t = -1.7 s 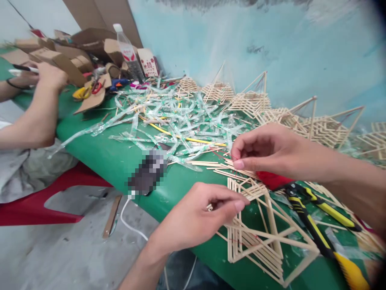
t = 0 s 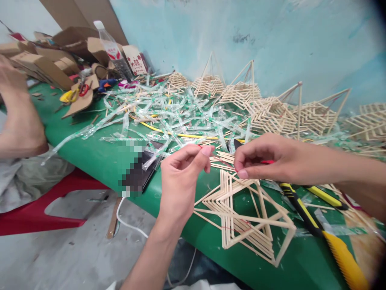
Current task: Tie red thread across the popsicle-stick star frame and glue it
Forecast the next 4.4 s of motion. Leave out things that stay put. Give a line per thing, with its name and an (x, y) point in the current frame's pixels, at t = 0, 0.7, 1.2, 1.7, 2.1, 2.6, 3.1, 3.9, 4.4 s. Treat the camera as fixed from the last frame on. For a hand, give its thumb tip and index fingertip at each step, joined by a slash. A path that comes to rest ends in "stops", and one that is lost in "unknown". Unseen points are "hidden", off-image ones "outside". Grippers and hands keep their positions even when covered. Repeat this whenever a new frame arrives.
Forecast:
spool of red thread: (262, 161) (262, 161) (262, 161) (261, 158) (262, 156) (271, 152) (264, 154) (294, 135) (307, 128)
short scrap of red thread: (216, 155) (216, 152) (195, 148) hidden hidden hidden (206, 166) stops
left hand: (213, 146)/(215, 156) (208, 133)/(207, 139) (202, 148)/(196, 154) (198, 168)/(199, 166) (244, 149)/(252, 139) (257, 137)/(260, 142) (254, 120)/(256, 124) (288, 115)/(317, 107) (315, 101)/(315, 108)
right hand: (236, 182)/(246, 182) (243, 181)/(253, 179) (293, 145)/(295, 151) (273, 160)/(269, 148) (269, 166)/(265, 153) (275, 162)/(278, 141) (275, 165)/(271, 145) (303, 150)/(327, 127) (318, 144)/(352, 116)

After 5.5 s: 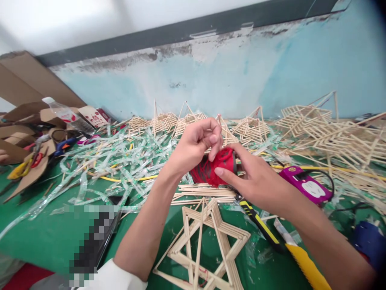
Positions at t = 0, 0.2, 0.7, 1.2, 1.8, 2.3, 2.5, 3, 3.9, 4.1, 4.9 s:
spool of red thread: (214, 168) (216, 169) (225, 176) (240, 175) (236, 174) (250, 153) (243, 158) (245, 151) hidden (288, 192) (234, 154)
left hand: (236, 134)/(216, 142) (230, 131)/(212, 139) (226, 138)/(220, 143) (213, 136)/(212, 136) (200, 151)/(212, 166) (214, 148)/(207, 160) (224, 148)/(202, 153) (221, 147)/(208, 149) (185, 113)/(174, 125) (166, 97)/(159, 114) (221, 130)/(201, 148)
right hand: (216, 169)/(219, 159) (217, 173)/(220, 157) (232, 161)/(238, 164) (253, 167)/(250, 155) (247, 163)/(248, 156) (268, 142)/(247, 144) (263, 150)/(238, 152) (264, 142)/(242, 149) (375, 168)/(278, 195) (342, 172)/(266, 162) (233, 166)/(247, 152)

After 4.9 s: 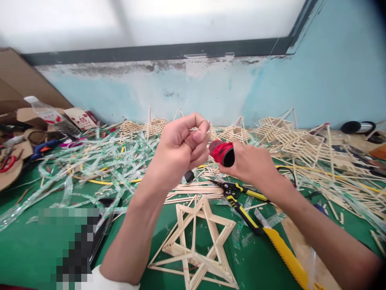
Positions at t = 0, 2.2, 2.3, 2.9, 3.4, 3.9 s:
spool of red thread: (222, 153) (200, 167) stops
yellow utility knife: (283, 250) hidden (286, 187) (199, 136) (206, 124) (211, 124)
length of red thread: hidden (188, 142) (186, 140) (179, 135) (192, 144) (193, 147)
left hand: (212, 130)/(200, 142) (186, 124)/(182, 122) (182, 123)/(179, 120) (182, 131)/(179, 116) (199, 150)/(203, 146) (196, 153)/(206, 147)

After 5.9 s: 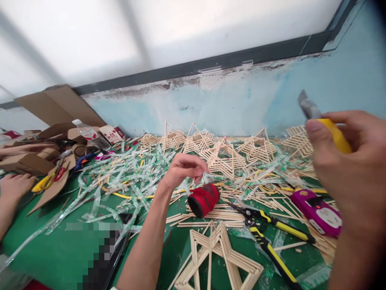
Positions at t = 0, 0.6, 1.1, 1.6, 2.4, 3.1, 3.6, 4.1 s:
spool of red thread: (203, 200) (208, 212) (212, 213) stops
yellow utility knife: hidden (238, 184) hidden hidden hidden hidden (261, 207) (261, 207)
length of red thread: (204, 177) (208, 189) (234, 241) outside outside outside outside (244, 274)
left hand: (203, 175)/(207, 169) (214, 183)/(209, 181) (241, 267)/(232, 264) outside outside (243, 284)/outside (249, 283)/outside outside

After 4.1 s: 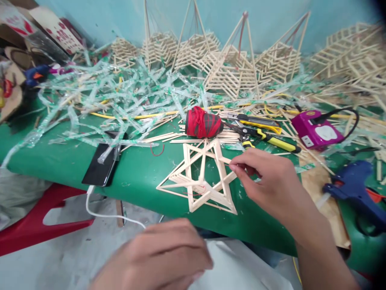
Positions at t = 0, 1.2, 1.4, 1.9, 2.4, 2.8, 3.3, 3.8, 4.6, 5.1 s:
length of red thread: (228, 166) (218, 163) (219, 164) (224, 164) (222, 161) (239, 162) (219, 165) (219, 163) (221, 164) (219, 166)
left hand: (195, 266)/(204, 270) (216, 169)/(227, 166) (214, 171)/(223, 172) (214, 170)/(225, 173) (225, 170)/(229, 170) (225, 170)/(228, 171) (218, 166)/(224, 167) (218, 165)/(226, 168) (218, 166)/(223, 167) (216, 167)/(213, 170)
right hand: (235, 165)/(232, 170) (228, 164)/(222, 168) (228, 164)/(222, 167) (236, 163)/(233, 168) (224, 157)/(226, 165) (271, 141)/(264, 158) (227, 166)/(220, 167) (228, 164)/(221, 169) (228, 165)/(225, 167) (227, 164)/(219, 168)

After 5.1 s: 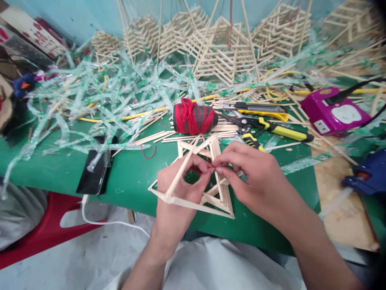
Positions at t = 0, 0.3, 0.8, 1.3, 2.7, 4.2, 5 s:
left hand: (211, 169)/(207, 173) (211, 169)/(205, 177) (209, 168)/(216, 167) (201, 176)/(215, 174) (207, 165)/(216, 170) (210, 168)/(213, 172) (213, 167)/(217, 170)
right hand: (223, 165)/(213, 170) (225, 165)/(215, 170) (228, 164)/(219, 170) (227, 164)/(218, 171) (227, 163)/(220, 169) stops

